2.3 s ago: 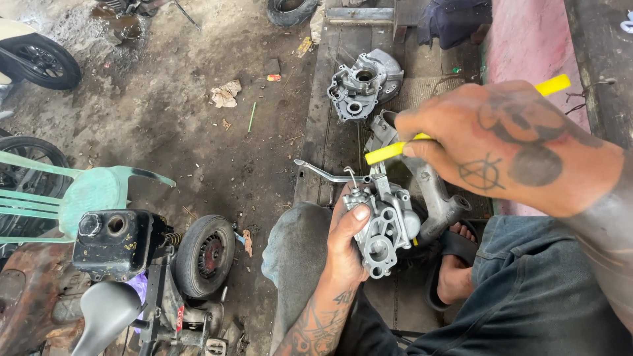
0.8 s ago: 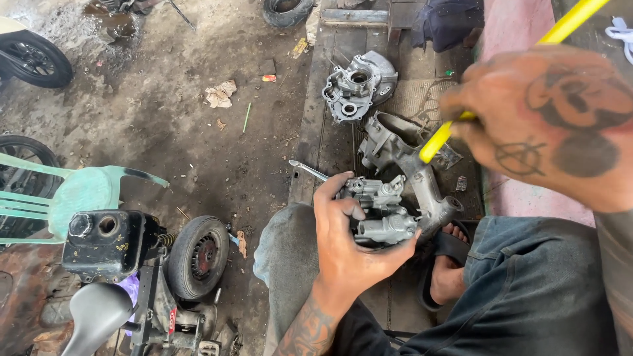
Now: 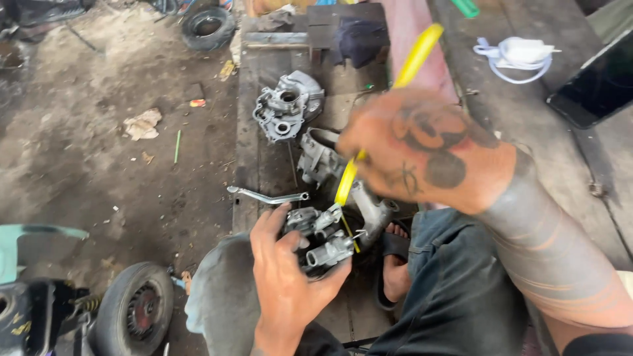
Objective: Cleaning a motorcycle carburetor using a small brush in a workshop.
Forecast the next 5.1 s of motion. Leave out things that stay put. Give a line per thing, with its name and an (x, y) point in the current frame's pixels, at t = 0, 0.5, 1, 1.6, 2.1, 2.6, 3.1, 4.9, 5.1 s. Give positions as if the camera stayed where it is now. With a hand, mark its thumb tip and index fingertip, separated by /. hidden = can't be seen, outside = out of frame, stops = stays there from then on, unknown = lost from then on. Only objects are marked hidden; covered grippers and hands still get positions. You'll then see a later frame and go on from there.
silver metal carburetor: (319, 238) (327, 239) (328, 246) (336, 246) (341, 247) (341, 248) (333, 247) (330, 242) (327, 242)
small yellow-handled brush: (387, 115) (375, 126) (348, 193) (362, 185) (370, 161) (360, 180) (350, 174) (354, 148) (360, 127)
left hand: (344, 252)/(297, 239) (352, 256)/(306, 244) (354, 259)/(306, 250) (359, 267)/(313, 259) (360, 267)/(317, 258) (358, 263)/(318, 251) (351, 261)/(309, 249) (353, 256)/(306, 257) (354, 260)/(303, 257)
right hand: (374, 143)/(397, 136) (336, 165)/(367, 195) (337, 214)/(334, 213) (346, 221)/(340, 211) (347, 198)/(363, 195) (345, 208)/(351, 206) (384, 226)/(322, 180) (353, 217)/(333, 200) (351, 200)/(371, 187)

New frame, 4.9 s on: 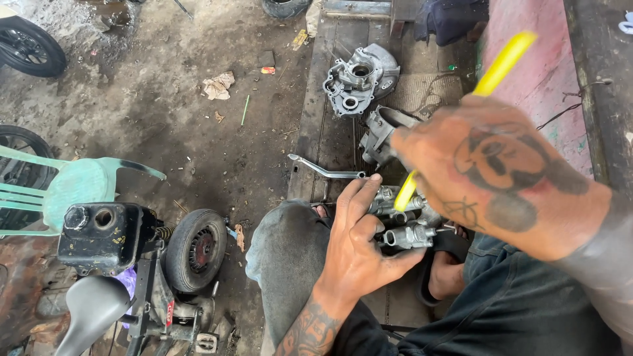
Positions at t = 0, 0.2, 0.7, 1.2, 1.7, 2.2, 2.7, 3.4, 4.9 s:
silver metal carburetor: (403, 220) (400, 219) (401, 227) (402, 227) (412, 232) (414, 233) (419, 234) (415, 232) (414, 231)
small yellow-handled brush: (463, 121) (481, 95) (449, 124) (450, 121) (458, 121) (459, 161) (507, 143) (491, 137) (478, 141)
left hand: (423, 239)/(376, 229) (424, 243)/(375, 229) (430, 253)/(371, 236) (434, 260)/(370, 238) (437, 269)/(376, 246) (429, 267)/(377, 248) (433, 272)/(387, 249) (430, 267)/(384, 249) (429, 267)/(385, 248)
right hand: (448, 194)/(422, 174) (455, 174)/(476, 165) (422, 170)/(452, 155) (417, 172)/(443, 160) (426, 175)/(452, 161) (422, 197)/(453, 186) (454, 187)/(474, 173) (448, 182)/(468, 166) (438, 176)/(464, 170)

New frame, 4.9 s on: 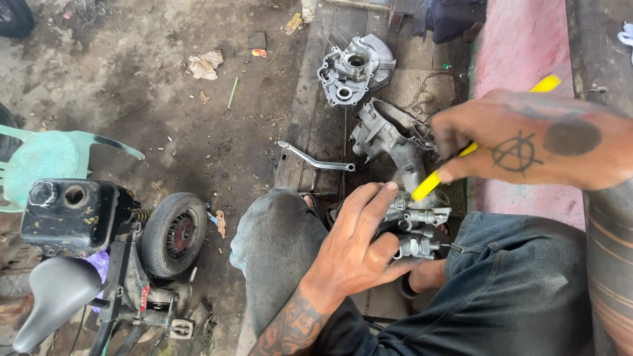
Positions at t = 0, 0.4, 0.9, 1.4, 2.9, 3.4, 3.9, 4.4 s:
silver metal carburetor: (413, 225) (415, 223) (378, 238) (362, 239) (387, 226) (349, 199) (357, 209) (360, 218)
small yellow-handled brush: (485, 138) (494, 135) (413, 70) (388, 221) (417, 218) (446, 231) (395, 219) (414, 229)
left hand: (426, 262)/(383, 241) (424, 253)/(382, 238) (404, 274)/(355, 248) (361, 267)/(344, 239) (376, 209)/(394, 206) (324, 197)/(331, 181) (370, 226)/(343, 187) (381, 240)/(350, 195)
right hand: (441, 171)/(468, 167) (444, 166)/(471, 155) (405, 47)/(420, 65) (396, 217)/(377, 196) (386, 222)/(404, 214) (440, 219)/(441, 212) (392, 222)/(386, 204) (406, 230)/(395, 214)

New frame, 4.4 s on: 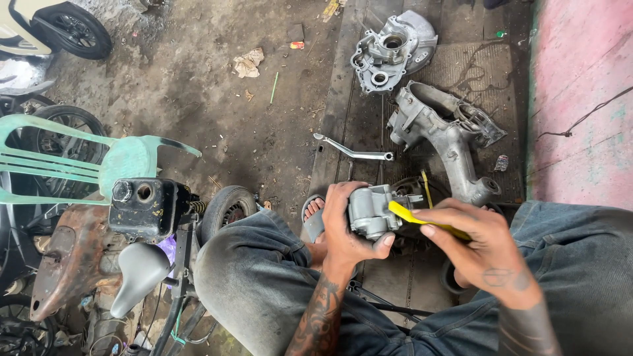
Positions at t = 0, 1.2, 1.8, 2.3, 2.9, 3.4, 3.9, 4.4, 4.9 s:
silver metal carburetor: (376, 212) (387, 222) (394, 225) (395, 234) (404, 248) (405, 252) (402, 251) stops
small yellow-handled brush: (435, 222) (431, 225) (462, 218) (462, 219) (495, 198) (485, 208) (475, 226) (471, 238) (471, 237)
left hand: (397, 234)/(367, 188) (410, 245)/(382, 196) (414, 253)/(390, 200) (415, 265)/(392, 208) (424, 286)/(402, 219) (423, 291)/(405, 222) (420, 289)/(403, 221) (416, 291)/(403, 224) (403, 281)/(405, 224)
right hand: (426, 224)/(415, 207) (422, 228)/(407, 226) (437, 229)/(433, 226) (434, 236)/(432, 230) (445, 218)/(449, 211) (446, 227)/(444, 223) (447, 240)/(443, 230) (447, 249)/(443, 242) (447, 254)/(445, 247)

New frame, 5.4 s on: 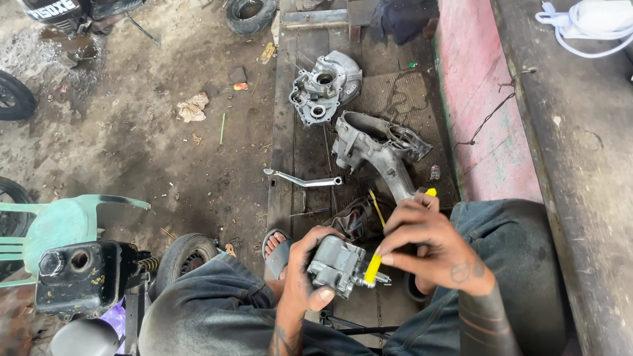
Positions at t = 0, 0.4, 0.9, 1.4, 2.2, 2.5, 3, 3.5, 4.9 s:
silver metal carburetor: (340, 265) (342, 250) (343, 258) (346, 263) (350, 256) (351, 255) (346, 241) (349, 239) (343, 244)
small yellow-handled brush: (401, 236) (409, 213) (410, 216) (401, 226) (399, 224) (397, 217) (393, 211) (419, 196) (399, 202)
left hand: (331, 289)/(341, 236) (334, 267)/(338, 226) (332, 267)/(342, 236) (327, 256)/(344, 234) (338, 237)/(349, 235) (345, 237)/(347, 232) (341, 228)/(342, 229) (337, 219)/(343, 227) (320, 236)/(341, 222)
right hand: (382, 253)/(377, 246) (379, 238)/(376, 234) (382, 234)/(379, 232) (378, 247)/(373, 245) (375, 245)/(373, 240) (374, 237)/(372, 234) (369, 228)/(368, 227) (386, 211)/(387, 207) (377, 217)/(375, 214)

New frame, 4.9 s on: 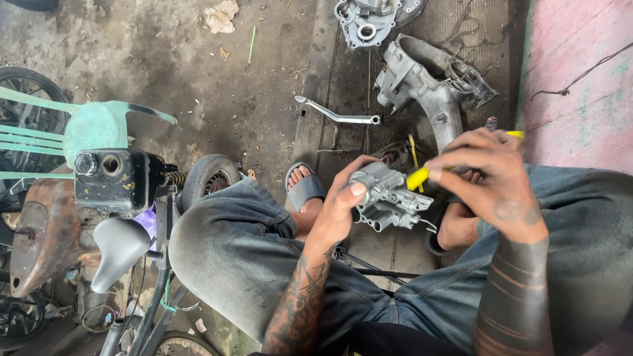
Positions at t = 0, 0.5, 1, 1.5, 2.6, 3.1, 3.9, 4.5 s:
silver metal carburetor: (387, 198) (385, 188) (385, 202) (387, 198) (371, 178) (363, 170) (370, 167) (374, 170)
small yellow-handled brush: (465, 158) (480, 156) (483, 157) (449, 171) (449, 189) (442, 172) (448, 176) (428, 182)
left hand: (364, 186)/(387, 172) (361, 171)/(383, 166) (362, 172)/(392, 175) (361, 174)/(386, 175) (330, 159)/(382, 164) (323, 160)/(371, 156) (330, 163)/(376, 156) (340, 166)/(376, 158)
right hand: (431, 172)/(430, 169) (438, 163)/(438, 156) (437, 161)/(434, 156) (423, 172)/(417, 169) (421, 190)/(416, 183) (408, 179)/(410, 170) (403, 190)/(402, 177) (405, 183)/(400, 169)

